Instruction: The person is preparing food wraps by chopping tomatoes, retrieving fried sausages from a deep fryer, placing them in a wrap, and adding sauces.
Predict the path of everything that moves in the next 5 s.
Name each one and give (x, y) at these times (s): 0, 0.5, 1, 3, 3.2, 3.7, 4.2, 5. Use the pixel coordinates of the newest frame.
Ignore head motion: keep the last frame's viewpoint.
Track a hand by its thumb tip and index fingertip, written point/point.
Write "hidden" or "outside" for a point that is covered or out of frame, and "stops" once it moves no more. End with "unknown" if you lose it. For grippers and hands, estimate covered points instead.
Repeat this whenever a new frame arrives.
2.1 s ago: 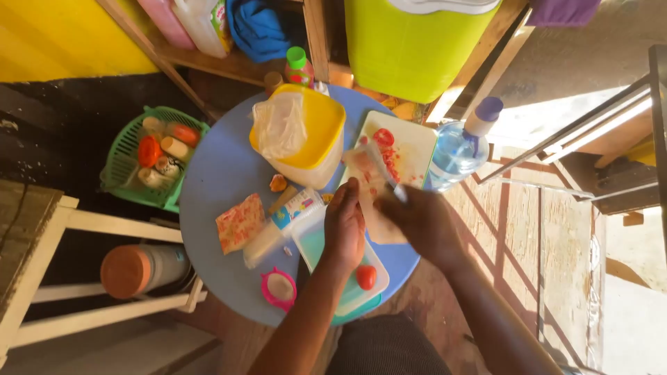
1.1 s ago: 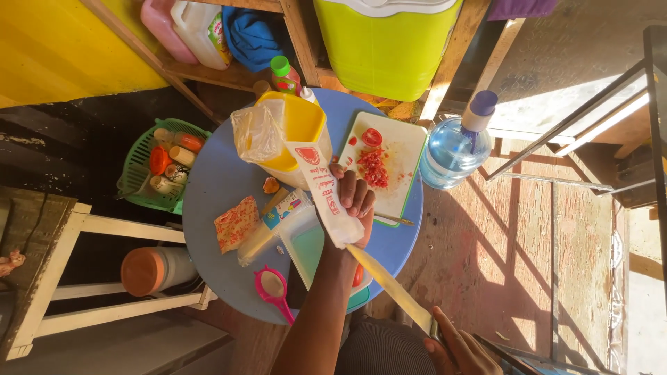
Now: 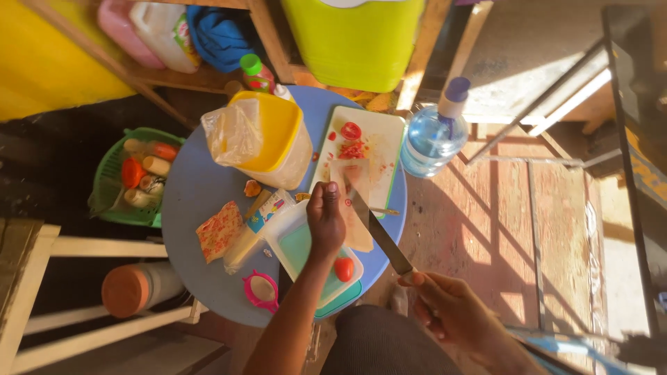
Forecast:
kitchen knife: (388, 246) outside outside hidden outside outside (444, 367) (424, 334)
white paper wrapper with red print: (352, 206) (440, 284) outside outside outside outside (422, 310) (411, 324)
fried sausage: hidden hidden hidden outside outside outside (418, 306) (414, 326)
left hand: (330, 186)/(336, 202) (444, 254)/(427, 264) outside outside outside outside (388, 275)/(419, 271) (379, 291)/(405, 301)
right hand: (416, 277)/(399, 289) outside outside unknown

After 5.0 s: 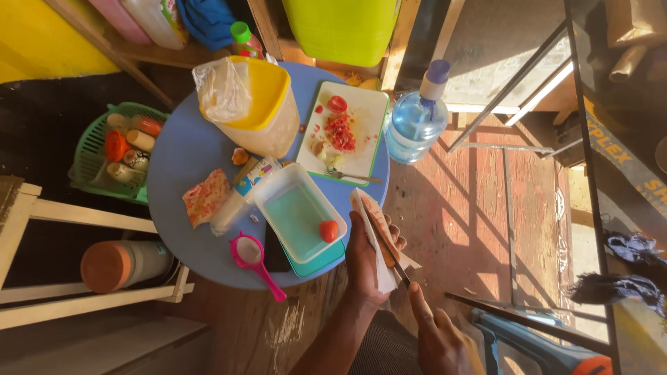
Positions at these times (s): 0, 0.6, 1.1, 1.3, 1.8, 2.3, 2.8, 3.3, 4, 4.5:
kitchen knife: (393, 260) (410, 275) (418, 279) (421, 272) (395, 254) (372, 210) (381, 159) (370, 178) (367, 162) (366, 154)
white paper wrapper with red print: (379, 240) (393, 253) (408, 266) (414, 260) (392, 242) (345, 191) (313, 161) (345, 151) (338, 147) (336, 137)
fried sausage: (382, 242) (395, 254) (408, 261) (413, 258) (380, 237) (332, 183) (305, 157) (337, 148) (331, 145) (328, 135)
left hand: (351, 212)/(375, 221) (359, 230)/(387, 226) (378, 232)/(403, 236) (372, 232)/(409, 229) (389, 231)/(372, 216) (334, 193)/(336, 189) (308, 164)/(314, 162) (339, 148)/(334, 145) (335, 146)/(332, 141) (329, 138)/(327, 131)
right hand: (439, 324)/(417, 292) (467, 335)/(435, 297) (444, 342)/(440, 297) (466, 328)/(445, 293) (452, 302)/(417, 269) (401, 229)/(385, 208) (388, 169)/(386, 164) (373, 176)/(371, 174) (372, 165)/(369, 159) (372, 158)/(370, 154)

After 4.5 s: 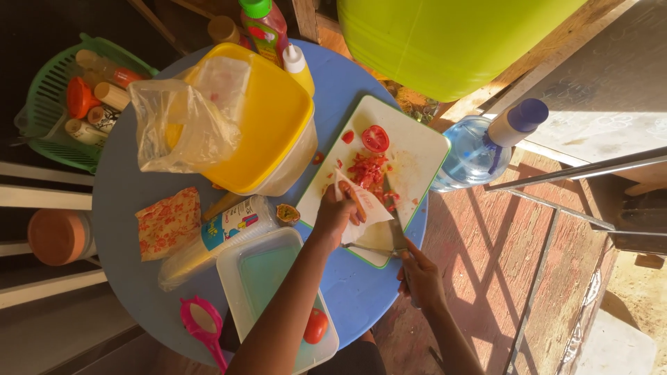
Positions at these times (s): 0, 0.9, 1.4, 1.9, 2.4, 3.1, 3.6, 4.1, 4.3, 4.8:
kitchen knife: (398, 237) (397, 213) (420, 224) (392, 217) (396, 201) (388, 219) (415, 249) (375, 231) (376, 233) (399, 235)
white paper wrapper with red print: (363, 208) (356, 233) (357, 245) (356, 257) (352, 250) (357, 250) (351, 238) (363, 182) (366, 194) (353, 209)
fried sausage: (352, 202) (349, 227) (353, 238) (349, 247) (345, 237) (348, 242) (342, 230) (360, 179) (364, 194) (346, 204)
chopped tomato pieces: (370, 174) (370, 174) (370, 174) (370, 174) (370, 174) (370, 174) (370, 174) (370, 174) (370, 174) (389, 186)
left hand: (352, 210)/(353, 192) (354, 239)/(346, 203) (357, 243)/(351, 212) (355, 245)/(351, 218) (354, 250)/(353, 226) (353, 251)/(348, 222) (348, 237)/(351, 218) (355, 185)/(364, 176) (358, 200)/(369, 188) (349, 212)/(356, 208)
right hand: (405, 253)/(404, 236) (411, 248)/(409, 229) (423, 240)/(421, 215) (414, 246)/(407, 220) (416, 240)/(413, 215) (410, 250)/(402, 225) (415, 275)/(420, 258) (376, 251)/(382, 233) (377, 245)/(382, 229) (405, 262)/(402, 234)

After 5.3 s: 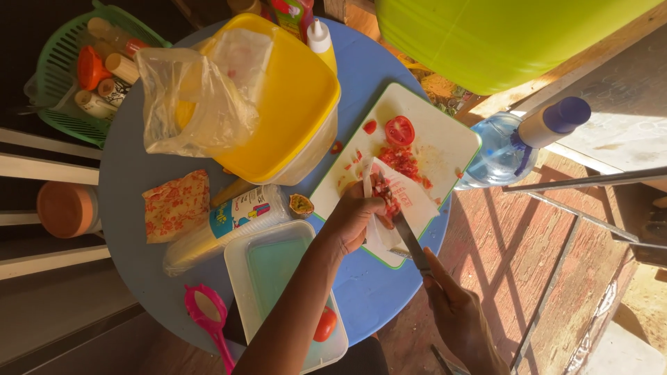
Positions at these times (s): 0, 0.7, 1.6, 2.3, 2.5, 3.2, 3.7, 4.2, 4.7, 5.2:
kitchen knife: (413, 246) (398, 262) (407, 229) (425, 208) (418, 216) (427, 248) (414, 246) (417, 249) (434, 243) (433, 264)
white paper wrapper with red print: (398, 204) (344, 209) (347, 218) (347, 216) (346, 219) (370, 207) (383, 207) (387, 204) (393, 202) (382, 207)
fried sausage: (384, 204) (334, 204) (338, 212) (339, 210) (339, 213) (362, 200) (372, 203) (378, 200) (386, 197) (375, 201)
chopped tomato pieces: (384, 192) (334, 198) (342, 209) (343, 207) (341, 208) (364, 193) (374, 198) (382, 195) (387, 193) (375, 198)
left hand: (386, 211)/(383, 196) (340, 213)/(344, 199) (347, 224)/(339, 187) (345, 221)/(339, 187) (344, 223)/(338, 188) (366, 210)/(371, 184) (373, 213)/(374, 175) (368, 197)/(368, 179) (359, 184)/(371, 168) (351, 178)/(377, 168)
right hand: (431, 286)/(429, 253) (415, 288)/(408, 275) (414, 245)/(409, 233) (445, 225)/(441, 216) (435, 227)/(430, 217) (459, 282)/(447, 260) (450, 283)/(443, 262) (448, 289)/(444, 267) (465, 291)/(466, 269) (469, 309)/(467, 285)

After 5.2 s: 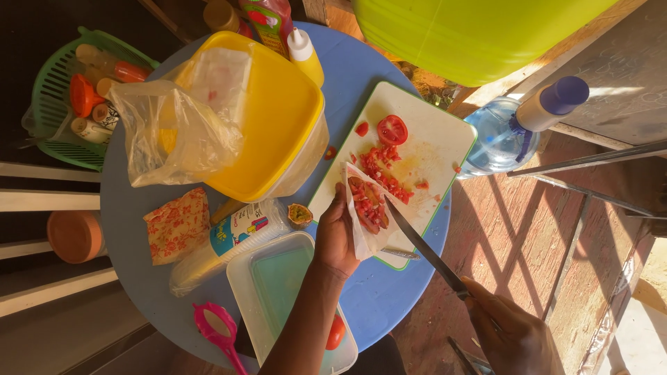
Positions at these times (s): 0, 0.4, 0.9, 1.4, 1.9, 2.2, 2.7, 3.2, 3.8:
kitchen knife: (436, 260) (428, 255) (424, 258) (429, 262) (428, 279) (449, 254) (376, 241) stops
white paper wrapper with red print: (375, 210) (387, 218) (379, 208) (381, 207) (385, 222) (365, 250) (341, 327) outside outside
fried sausage: (368, 205) (378, 215) (370, 208) (370, 206) (370, 218) (353, 249) (336, 323) outside outside
chopped tomato pieces: (367, 203) (380, 212) (371, 207) (371, 204) (370, 215) (353, 249) (334, 321) outside outside
left hand: (341, 185)/(367, 171) (355, 190)/(379, 180) (345, 184)/(367, 169) (327, 181)/(365, 161) (328, 195)/(365, 172) (323, 238)/(345, 211) (305, 309)/(340, 282) outside outside
right hand: (473, 307)/(468, 283) (460, 295)/(455, 270) (457, 300)/(454, 284) (448, 329)/(452, 305) (456, 350)/(454, 327) (458, 328)/(461, 301) (385, 314)/(388, 281) outside outside

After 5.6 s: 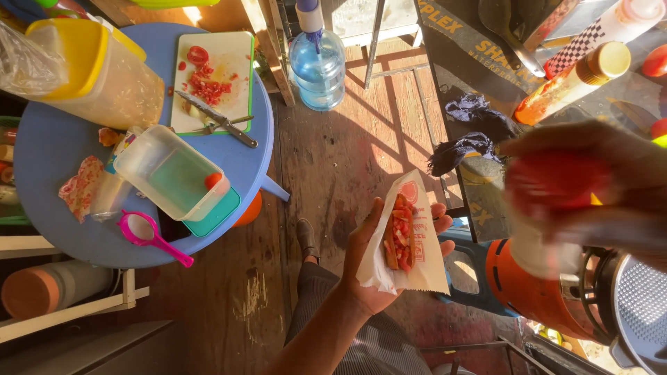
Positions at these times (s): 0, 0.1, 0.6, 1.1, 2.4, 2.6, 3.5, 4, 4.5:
white paper wrapper with red print: (404, 235) (402, 236) (401, 233) (415, 229) (403, 219) (374, 202) (349, 114) (349, 129) (340, 153)
fried sausage: (399, 235) (398, 236) (398, 231) (414, 227) (400, 217) (370, 200) (348, 110) (346, 123) (338, 150)
chopped tomato pieces: (401, 231) (400, 232) (400, 227) (416, 223) (401, 213) (371, 197) (349, 107) (347, 120) (338, 147)
salt shaker with red cap: (547, 208) (486, 208) (456, 221) (464, 220) (493, 111) (508, 38) (503, 49) stops
orange sauce bottle with gold cap: (571, 83) (571, 83) (571, 83) (571, 83) (571, 83) (571, 83) (567, 53) (424, 203) (474, 187)
left hand: (379, 201)/(427, 195) (379, 200)/(430, 198) (380, 192)/(422, 198) (398, 188)/(440, 197) (376, 180)/(426, 175) (345, 167)/(393, 160) (323, 77)/(374, 84) (325, 86)/(375, 91) (310, 114)/(361, 108)
right hand: (512, 224)/(498, 139) (482, 256)/(452, 178) (446, 268)/(408, 200) (455, 266)/(423, 197) (503, 104)/(511, 75) (501, 33)/(531, 15) (580, 60)/(645, 39) (431, 186)/(386, 220) (436, 216)/(442, 185)

